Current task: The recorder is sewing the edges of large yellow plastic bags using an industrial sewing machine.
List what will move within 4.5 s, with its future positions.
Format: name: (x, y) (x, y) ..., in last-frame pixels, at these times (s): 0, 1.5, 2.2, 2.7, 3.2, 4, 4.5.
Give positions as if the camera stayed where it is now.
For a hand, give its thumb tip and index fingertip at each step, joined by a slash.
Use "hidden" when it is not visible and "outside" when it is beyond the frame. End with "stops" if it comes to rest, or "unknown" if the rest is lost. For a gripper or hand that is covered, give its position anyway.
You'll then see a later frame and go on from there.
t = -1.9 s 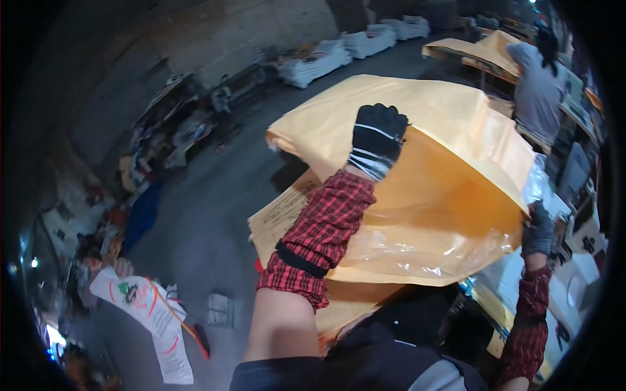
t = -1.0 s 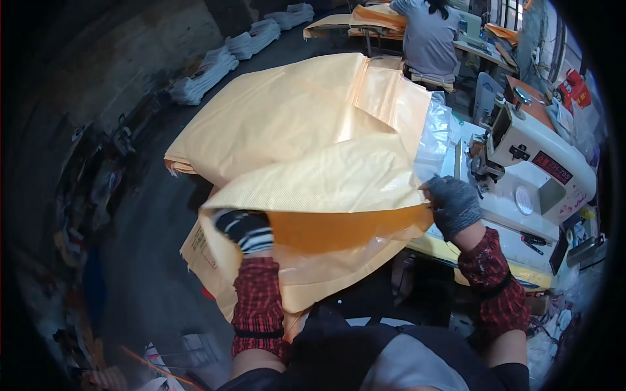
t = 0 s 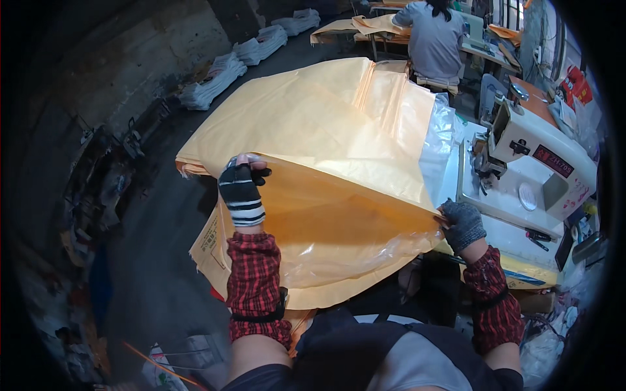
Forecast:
large yellow woven plastic bag: (328, 210) (380, 158) (404, 189) (412, 198) (421, 145) (413, 192) (407, 191)
left hand: (247, 157)/(259, 160) (437, 49)/(428, 46) (451, 135)/(445, 139) (454, 161)/(447, 160) (398, 188)/(392, 184) (429, 302)/(425, 300) (383, 287)/(384, 277)
right hand: (439, 219)/(443, 213) (418, 266)/(412, 258) (447, 267)/(450, 265) (464, 285)/(473, 259) (465, 214)/(465, 198) (457, 242)/(468, 217) (458, 250)/(471, 222)

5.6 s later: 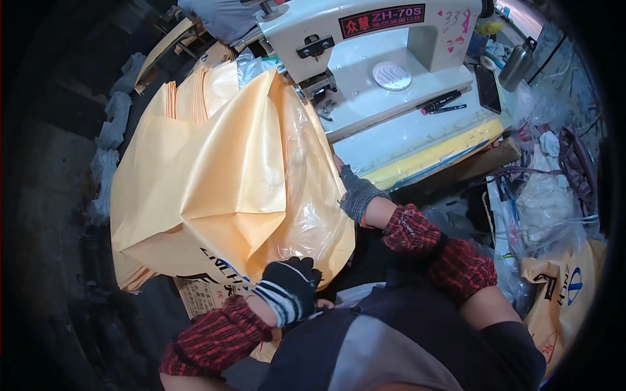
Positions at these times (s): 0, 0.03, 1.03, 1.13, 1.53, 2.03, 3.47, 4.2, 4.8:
large yellow woven plastic bag: (249, 186) (249, 185) (253, 158) (254, 160) (249, 119) (245, 93) (236, 127) (256, 164) (243, 167)
left hand: (319, 290)/(312, 275) (318, 292)/(309, 278) (350, 267)/(343, 255) (362, 274)/(356, 265) (345, 244)/(336, 233) (311, 180)/(303, 168) (357, 240)/(350, 229) (315, 211)/(319, 212) (317, 197)/(307, 180)
right hand: (339, 195)/(335, 158) (339, 195)/(335, 158) (319, 145)/(331, 116) (313, 151)/(320, 124) (320, 145)/(322, 118) (328, 154)/(330, 122) (326, 182)/(328, 168) (324, 159)/(328, 128) (340, 223)/(337, 209)

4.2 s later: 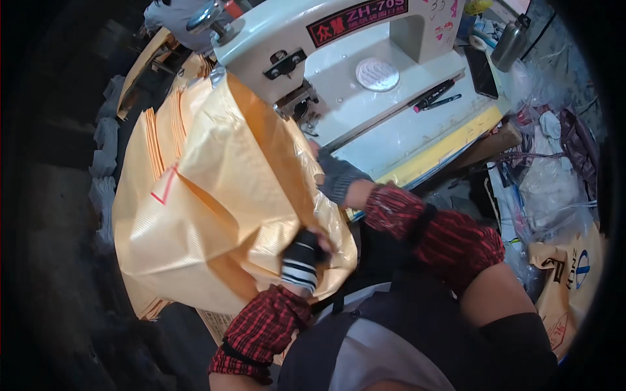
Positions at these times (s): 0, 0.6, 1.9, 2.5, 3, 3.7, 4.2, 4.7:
large yellow woven plastic bag: (245, 195) (232, 201) (235, 204) (236, 202) (224, 178) (194, 211) (186, 233) (60, 258)
left hand: (312, 234)/(316, 234) (313, 220)/(299, 204) (329, 216)/(333, 218) (370, 263)/(359, 254) (353, 243)/(344, 235) (309, 169)/(306, 162) (125, 249)/(136, 239) unknown
right hand: (314, 179)/(313, 143) (339, 244)/(335, 226) (338, 202)/(326, 205) (331, 214)/(332, 204) (320, 198)/(329, 186) (264, 160)/(277, 149) (340, 95)/(322, 82) (309, 125)/(286, 97)

